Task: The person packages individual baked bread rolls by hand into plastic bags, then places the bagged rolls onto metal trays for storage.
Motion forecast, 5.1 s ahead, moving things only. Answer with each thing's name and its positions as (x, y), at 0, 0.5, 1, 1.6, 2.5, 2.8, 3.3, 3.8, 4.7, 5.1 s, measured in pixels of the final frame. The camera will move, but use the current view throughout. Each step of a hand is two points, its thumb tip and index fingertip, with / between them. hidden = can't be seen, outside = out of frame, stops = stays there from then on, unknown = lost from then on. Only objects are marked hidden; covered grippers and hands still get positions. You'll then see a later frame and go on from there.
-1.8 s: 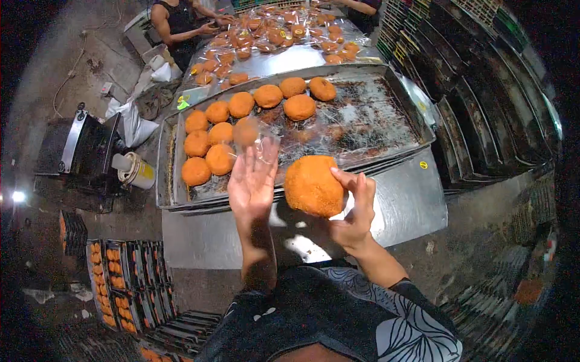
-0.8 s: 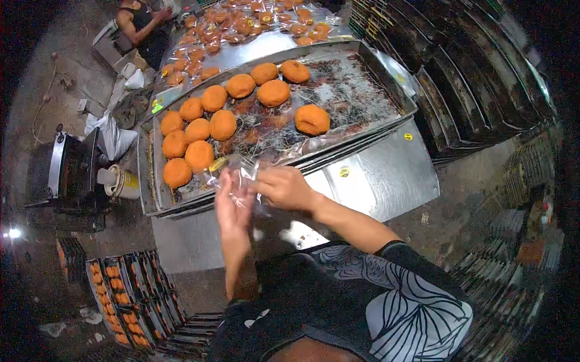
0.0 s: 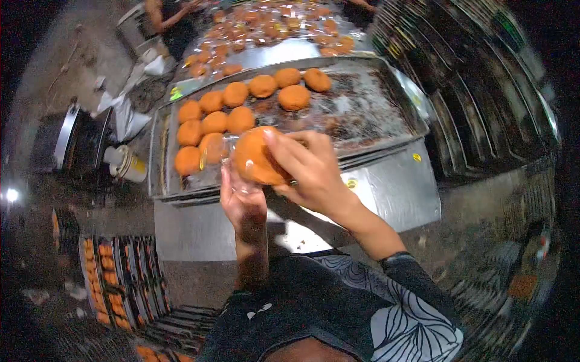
round golden bread roll: (261, 156) (339, 156) hidden hidden hidden hidden hidden hidden hidden hidden
round golden bread roll: (189, 111) (189, 111) (189, 111) (189, 111) (212, 110) (226, 185) (342, 144) hidden hidden hidden
round golden bread roll: (215, 123) (215, 123) (215, 123) (215, 123) (215, 123) (215, 123) (215, 123) (215, 123) (277, 127) (256, 179)
clear plastic bag with yellow label: (231, 156) (341, 159) hidden hidden hidden hidden hidden hidden hidden hidden
clear plastic bag with yellow label: hidden hidden (359, 205) (295, 143) (144, 203) (191, 170) (348, 146) hidden hidden hidden
clear plastic bag with yellow label: hidden hidden hidden hidden hidden hidden hidden (357, 204) (203, 190) (233, 167)
left hand: (219, 170)/(233, 152) (349, 202)/(348, 195) (357, 213)/(354, 214) (303, 178)/(294, 163) (140, 208)/(144, 198) (198, 182)/(193, 164) (353, 209)/(350, 200) (358, 216)/(357, 213) (197, 193)/(200, 182) (233, 184)/(231, 162)
right hand: (283, 188)/(277, 137) (349, 155)/(350, 142) (368, 224)/(366, 223) (324, 160)/(305, 149) (211, 125)/(208, 103) (234, 197)/(232, 144) (353, 129)/(353, 120) (363, 227)/(361, 224) (272, 140)/(273, 123) (257, 199)/(270, 155)

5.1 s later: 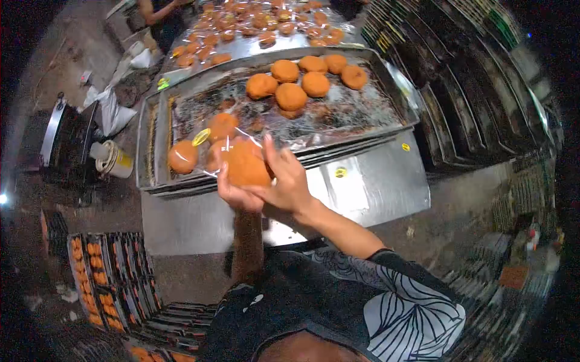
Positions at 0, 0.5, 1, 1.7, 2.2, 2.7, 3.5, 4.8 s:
round golden bread roll: (246, 165) (332, 78) hidden hidden hidden hidden hidden hidden
round golden bread roll: (291, 97) (291, 97) (291, 97) (291, 97) (248, 145) (365, 109) hidden hidden
round golden bread roll: (261, 86) (261, 86) (261, 86) (261, 86) (261, 86) (261, 86) (261, 86) (334, 138)
clear plastic bag with yellow label: (225, 150) (339, 81) hidden hidden hidden hidden hidden hidden
clear plastic bag with yellow label: hidden hidden (357, 188) (244, 140) (216, 134) (367, 110) hidden hidden
clear plastic bag with yellow label: hidden hidden hidden hidden hidden hidden (347, 153) (345, 139)
left hand: (224, 168)/(222, 146) (352, 200)/(349, 190) (365, 199)/(362, 200) (249, 153)/(240, 142) (217, 147)/(221, 131) (360, 208)/(352, 204) (367, 189)/(368, 183) (348, 179)/(345, 175)
right hand: (250, 183)/(265, 136) (338, 75)/(341, 64) (362, 203)/(359, 205) (273, 141)/(273, 129) (261, 166)/(259, 129) (373, 84)/(372, 83) (375, 161)/(361, 155) (362, 120)/(360, 117)

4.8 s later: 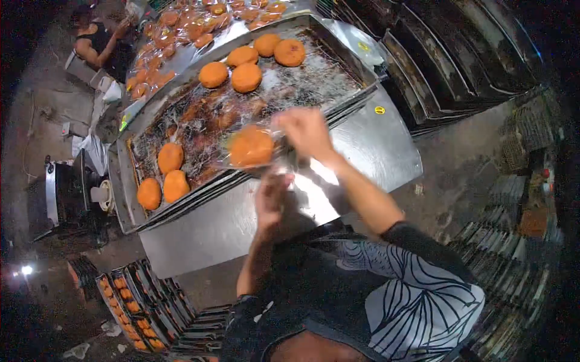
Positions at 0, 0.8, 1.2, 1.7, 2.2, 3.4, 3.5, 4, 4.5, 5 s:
round golden bread roll: (267, 44) (267, 44) (267, 44) (260, 60) (232, 141) outside outside hidden hidden hidden
round golden bread roll: (289, 52) (289, 52) (289, 52) (289, 52) (289, 52) (289, 52) (289, 52) (289, 52) (315, 84) (233, 179)
clear plastic bag with yellow label: hidden (347, 184) (310, 100) (164, 185) (180, 159) outside outside hidden hidden hidden
clear plastic bag with yellow label: hidden hidden hidden hidden hidden hidden (309, 181) (306, 181) (190, 182) (206, 171)
left hand: (285, 185)/(285, 178) (354, 193)/(351, 188) (312, 158)/(306, 147) (161, 188)/(160, 178) (165, 166)/(169, 161) (317, 192)/(316, 192) (312, 186)/(314, 188) (342, 196)/(342, 191) (179, 187)/(181, 173) (206, 185)/(213, 159)
right hand: (271, 120)/(270, 114) (360, 200)/(363, 199) (344, 114)/(315, 107) (256, 68)/(257, 53) (241, 172)/(222, 150) (300, 180)/(298, 167) (325, 208)/(321, 201) (336, 180)/(326, 177) (307, 102)/(308, 76) (242, 208)/(247, 155)

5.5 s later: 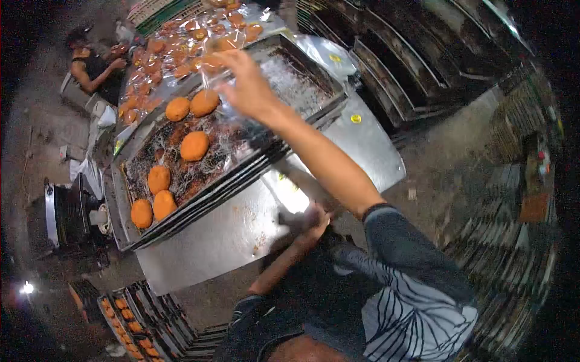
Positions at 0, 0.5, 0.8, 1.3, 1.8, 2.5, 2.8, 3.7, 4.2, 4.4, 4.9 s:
round golden bread roll: (194, 146) (194, 146) (194, 146) (179, 147) (166, 165) (219, 185) (195, 33) hidden hidden hidden hidden
round golden bread roll: (164, 205) (164, 205) (164, 205) (164, 205) (164, 205) (164, 205) (164, 205) (164, 205) (161, 207) (160, 208) (186, 193)
clear plastic bag with yellow label: hidden (295, 186) (246, 180) (129, 232) (136, 252) (224, 186) (192, 32) hidden hidden hidden hidden
clear plastic bag with yellow label: hidden hidden hidden hidden hidden hidden hidden (257, 197) (130, 255) (126, 252) (166, 187)
left hand: (326, 211)/(319, 204) (310, 203)/(309, 203) (273, 203)/(268, 197) (128, 240)/(127, 229) (129, 256)/(130, 245) (248, 203)/(255, 196) (311, 212)/(310, 208) (262, 212)/(261, 207) (126, 258)/(127, 247) (126, 254)/(125, 242) (198, 203)/(208, 191)
right hand: (228, 94)/(231, 79) (315, 204)/(320, 204) (267, 173)/(261, 171) (185, 163)/(180, 149) (166, 176)/(168, 164) (227, 165)/(225, 156) (234, 156)/(226, 134) (260, 194)/(255, 194) (155, 206)/(153, 190) (151, 215)/(150, 191) (192, 202)/(194, 172)

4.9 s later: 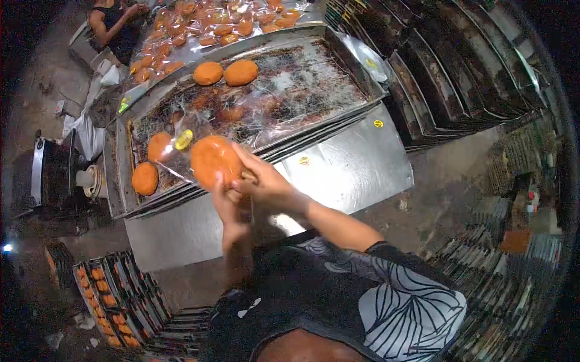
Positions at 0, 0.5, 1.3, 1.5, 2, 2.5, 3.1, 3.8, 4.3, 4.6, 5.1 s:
round golden bread roll: (216, 163) (248, 5) hidden hidden hidden hidden hidden hidden hidden hidden hidden
round golden bread roll: (208, 73) (208, 73) (208, 73) (208, 73) (196, 168) (270, 69) hidden hidden hidden hidden hidden
round golden bread roll: (240, 72) (240, 72) (240, 72) (240, 72) (240, 72) (240, 72) (240, 72) (274, 94) (236, 161) (250, 151) hidden
clear plastic bag with yellow label: (199, 151) (251, 3) hidden hidden hidden hidden hidden hidden hidden hidden hidden
clear plastic bag with yellow label: hidden (312, 178) (210, 139) (147, 182) (166, 156) (276, 75) hidden hidden hidden hidden hidden
clear plastic bag with yellow label: hidden hidden hidden hidden hidden hidden (319, 177) (185, 176) (216, 153) (269, 149) hidden
left hand: (231, 176)/(243, 165) (315, 195)/(315, 195) (228, 157)/(225, 143) (150, 183)/(149, 175) (167, 172)/(170, 154) (312, 194)/(311, 183) (333, 192)/(330, 193) (177, 179)/(176, 169) (221, 168)/(227, 146) (297, 180)/(297, 172) (310, 194)/(314, 191)
right hand: (237, 172)/(240, 139) (310, 194)/(308, 190) (246, 144)/(228, 143) (186, 98)/(189, 80) (201, 184)/(196, 141) (275, 71)/(274, 62) (341, 195)/(339, 194) (268, 110)/(269, 86) (244, 186)/(267, 133) (278, 119)/(280, 107) (321, 203)/(317, 194)

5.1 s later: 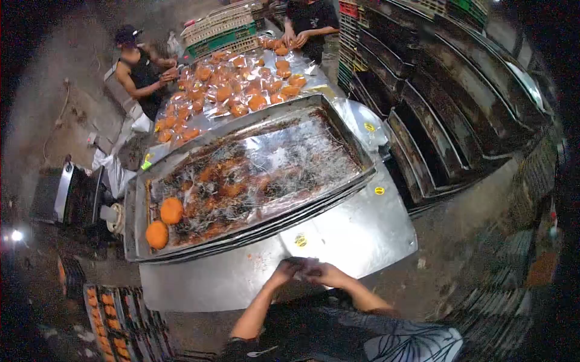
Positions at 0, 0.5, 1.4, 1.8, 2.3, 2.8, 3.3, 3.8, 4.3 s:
round golden bread roll: (171, 211) (171, 211) (168, 252) (212, 236) (224, 81) hidden hidden hidden hidden
round golden bread roll: (157, 234) (157, 234) (157, 234) (157, 234) (157, 234) (157, 234) (157, 234) (128, 262) (166, 241)
clear plastic bag with yellow label: (301, 249) (243, 243) (151, 238) (209, 239) (221, 83) hidden hidden hidden hidden
clear plastic bag with yellow label: hidden hidden hidden hidden hidden (294, 255) (146, 263) (113, 273) (164, 245)
left hand: (301, 266)/(305, 263) (265, 264)/(263, 257) (152, 252)/(160, 238) (219, 253)/(229, 249) (326, 264)/(328, 258) (306, 276)/(307, 272) (148, 267)/(152, 256) (117, 278)/(117, 270) (174, 276)/(186, 264)
right hand: (308, 275)/(307, 267) (267, 234)/(258, 231) (165, 263)/(155, 239) (232, 247)/(236, 226) (294, 247)/(295, 240) (313, 276)/(317, 277) (152, 258)/(152, 254) (132, 268)/(112, 250) (175, 227)/(176, 220)

